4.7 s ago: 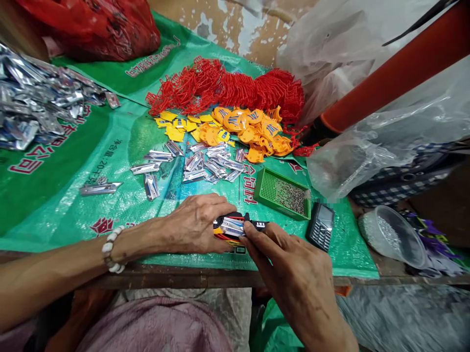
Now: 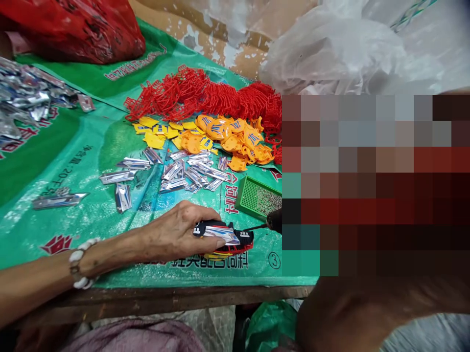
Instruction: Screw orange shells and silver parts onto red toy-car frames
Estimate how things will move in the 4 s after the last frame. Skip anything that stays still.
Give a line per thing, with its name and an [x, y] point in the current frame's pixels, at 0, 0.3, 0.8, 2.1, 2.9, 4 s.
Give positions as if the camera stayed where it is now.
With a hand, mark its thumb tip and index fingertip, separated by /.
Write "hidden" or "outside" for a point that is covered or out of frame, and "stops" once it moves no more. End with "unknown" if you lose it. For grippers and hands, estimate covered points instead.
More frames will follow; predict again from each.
red electric screwdriver: hidden [370, 196] [361, 201] [381, 195] [397, 149] [382, 153]

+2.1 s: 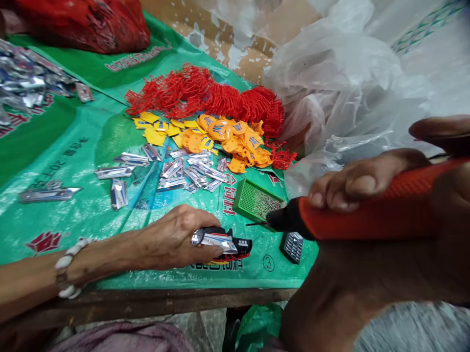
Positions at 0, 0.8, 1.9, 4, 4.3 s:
red electric screwdriver: hidden [395, 160] [380, 164] hidden [342, 192]

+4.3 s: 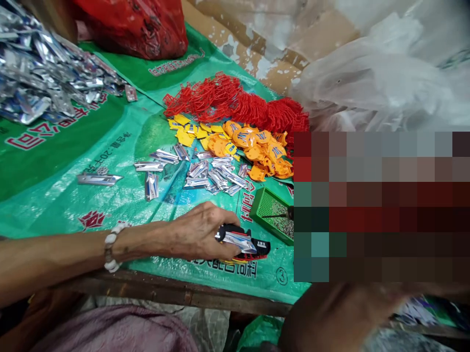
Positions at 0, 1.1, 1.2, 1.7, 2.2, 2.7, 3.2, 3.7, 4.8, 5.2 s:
black and orange toy car: [242, 242] hidden hidden hidden [224, 231] [225, 235] [234, 240] stops
red electric screwdriver: [397, 215] hidden hidden hidden hidden [399, 148] stops
silver side panel: hidden hidden hidden [46, 119] [121, 176] [240, 242] [243, 240] [249, 241] [248, 237] [248, 237]
right hand: outside/[447, 165] [167, 182]/[149, 173] [101, 169]/[85, 166] [41, 134]/[43, 128] [130, 176]/[133, 173] [254, 249]/[246, 239] [256, 249]/[252, 235] [266, 249]/[260, 237] [262, 236]/[255, 229] [263, 237]/[256, 231]

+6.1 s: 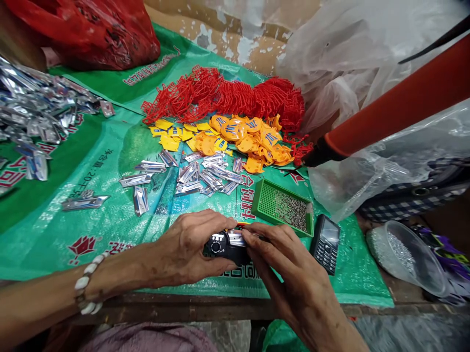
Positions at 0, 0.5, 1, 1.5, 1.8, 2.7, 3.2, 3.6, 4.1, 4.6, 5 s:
black and orange toy car: [232, 245] [233, 245] [232, 245] [232, 245] [232, 245] [234, 247] [233, 246] [235, 246] [240, 244] stops
silver side panel: [238, 239] [242, 239] [241, 235] [240, 235] [237, 234] [240, 239] [239, 239] [240, 239] [243, 239] [247, 243] [246, 243]
left hand: [233, 261]/[240, 232] [235, 260]/[239, 232] [231, 263]/[236, 227] [230, 262]/[238, 231] [229, 262]/[238, 232] [233, 263]/[246, 230] [238, 253]/[245, 231] [234, 243]/[240, 226] [234, 243]/[240, 230] [234, 249]/[251, 243] [217, 238]/[247, 240]
right hand: [251, 254]/[239, 233] [253, 249]/[239, 237] [251, 241]/[240, 241] [248, 235]/[244, 251] [256, 241]/[242, 249] [251, 252]/[230, 243] [247, 252]/[240, 240] [248, 250]/[242, 237] [247, 252]/[248, 233] [247, 252]/[248, 232] [306, 222]/[306, 207]

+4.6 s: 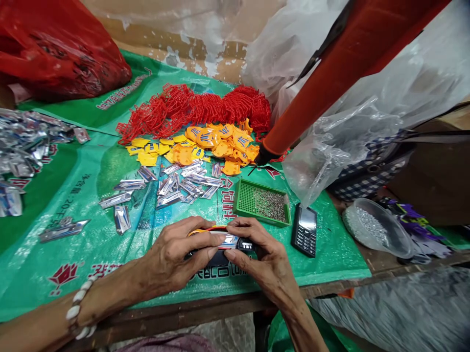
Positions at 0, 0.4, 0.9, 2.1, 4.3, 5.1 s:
red electric screwdriver: [334, 70] [334, 70] [349, 37] [370, 128] [289, 197] hidden
left hand: [212, 248]/[227, 240] [199, 242]/[224, 238] [192, 241]/[222, 239] [184, 238]/[220, 239] [191, 240]/[224, 240] [193, 236]/[228, 238]
right hand: [225, 250]/[225, 231] [272, 213]/[272, 199] [298, 72]/[333, 43] [298, 147]/[313, 141] unknown

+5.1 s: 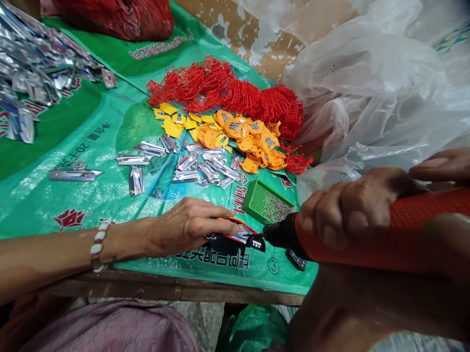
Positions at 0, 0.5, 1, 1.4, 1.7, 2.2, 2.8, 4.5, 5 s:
red electric screwdriver: hidden hidden hidden [421, 168] [415, 161] [417, 163] [401, 167] hidden hidden
left hand: [206, 220]/[243, 232] [205, 226]/[240, 233] [207, 221]/[238, 230] [205, 221]/[236, 230] [205, 220]/[237, 232] [202, 220]/[237, 231] [209, 220]/[237, 231] [211, 219]/[232, 223] [209, 222]/[232, 224]

